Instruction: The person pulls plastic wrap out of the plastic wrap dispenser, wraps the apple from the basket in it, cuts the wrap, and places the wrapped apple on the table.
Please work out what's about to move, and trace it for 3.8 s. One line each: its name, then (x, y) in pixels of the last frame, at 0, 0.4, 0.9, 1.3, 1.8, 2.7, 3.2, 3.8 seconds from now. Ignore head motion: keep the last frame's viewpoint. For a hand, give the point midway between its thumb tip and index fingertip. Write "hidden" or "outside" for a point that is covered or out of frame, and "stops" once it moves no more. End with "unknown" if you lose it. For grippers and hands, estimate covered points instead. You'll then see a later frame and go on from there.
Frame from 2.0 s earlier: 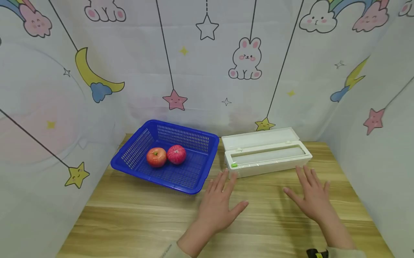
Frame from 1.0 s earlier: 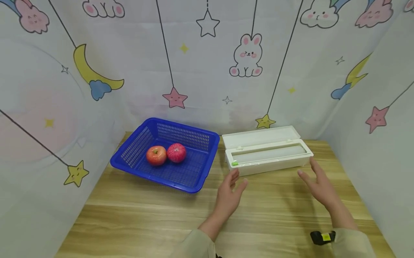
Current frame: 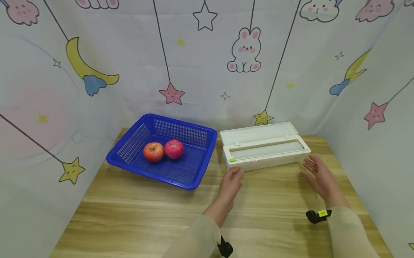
clear plastic wrap sheet: hidden hidden hidden (272, 160) (271, 159) (271, 148) (274, 145) (279, 142)
left hand: (238, 169) (240, 167) (241, 165) (242, 163) (242, 162) (242, 148) (241, 142) (245, 133)
right hand: (307, 155) (300, 154) (300, 155) (298, 155) (295, 157) (300, 138) (306, 133) (315, 125)

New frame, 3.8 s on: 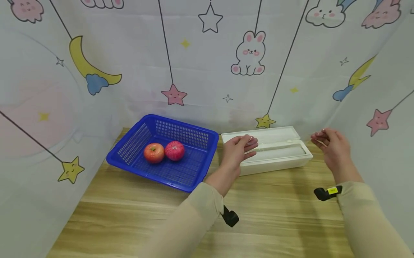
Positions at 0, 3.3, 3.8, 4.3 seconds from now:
clear plastic wrap sheet: (281, 146) (315, 194) (305, 207) (294, 207)
left hand: (247, 136) (304, 245) outside unknown
right hand: (318, 130) (398, 190) (382, 221) (346, 223)

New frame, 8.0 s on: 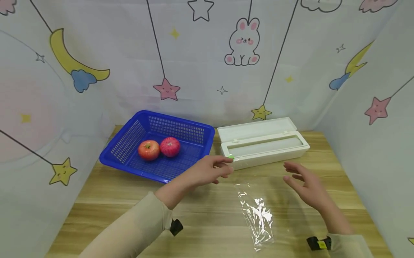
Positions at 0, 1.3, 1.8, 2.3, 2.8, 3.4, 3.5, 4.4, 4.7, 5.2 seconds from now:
orange-red apple: (149, 150) (149, 150) (149, 150) (150, 150) (151, 150) (145, 144) (143, 142) (179, 143) (201, 152) (231, 168)
left hand: (229, 165) (150, 140) (147, 145) (149, 149) (149, 149) (144, 143) (144, 141) (179, 144) (200, 152) (227, 166)
right hand: (278, 170) (251, 180) (249, 183) (249, 184) (249, 184) (249, 185) (249, 185) (250, 182) (251, 179) (251, 170)

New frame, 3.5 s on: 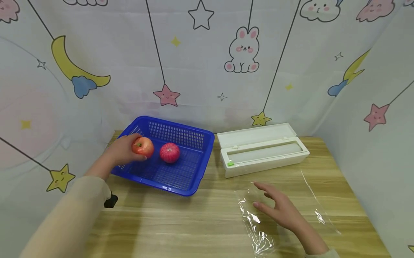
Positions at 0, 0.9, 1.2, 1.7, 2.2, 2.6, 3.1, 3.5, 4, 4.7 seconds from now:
orange-red apple: (142, 148) (179, 149) (200, 157) (231, 174) (244, 182) (249, 183) (251, 183) (252, 182) (255, 185) (280, 190)
left hand: (143, 146) (178, 149) (199, 158) (227, 172) (242, 181) (244, 184) (247, 180) (247, 182) (251, 184) (276, 189)
right hand: (249, 191) (250, 188) (251, 185) (251, 176) (249, 175) (246, 177) (251, 177) (253, 178) (258, 179) (281, 181)

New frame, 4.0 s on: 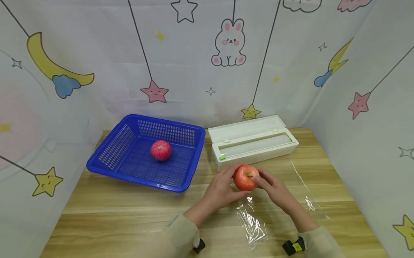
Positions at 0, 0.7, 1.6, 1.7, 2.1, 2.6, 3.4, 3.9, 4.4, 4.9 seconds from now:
orange-red apple: (246, 178) (271, 182) (274, 186) stops
left hand: (242, 177) (266, 181) (269, 187) (268, 187) (267, 185) (259, 209) (240, 247) (240, 242) (244, 241) (244, 236)
right hand: (249, 172) (272, 172) (273, 176) (272, 177) (271, 178) (283, 188) (299, 218) (300, 225) (308, 229) (311, 231)

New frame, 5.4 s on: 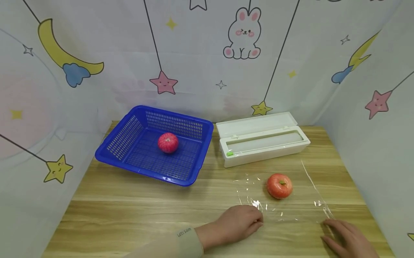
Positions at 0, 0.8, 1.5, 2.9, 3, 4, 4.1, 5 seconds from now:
clear plastic wrap sheet: (281, 194) (281, 189) (279, 179) (276, 174) (276, 174) (275, 173) (275, 172) (274, 168)
left hand: (256, 223) (263, 206) (249, 185) (268, 185) (273, 188) (271, 185) (271, 185) (270, 180)
right hand: (315, 229) (320, 218) (319, 187) (287, 181) (282, 185) (277, 185) (276, 184) (273, 178)

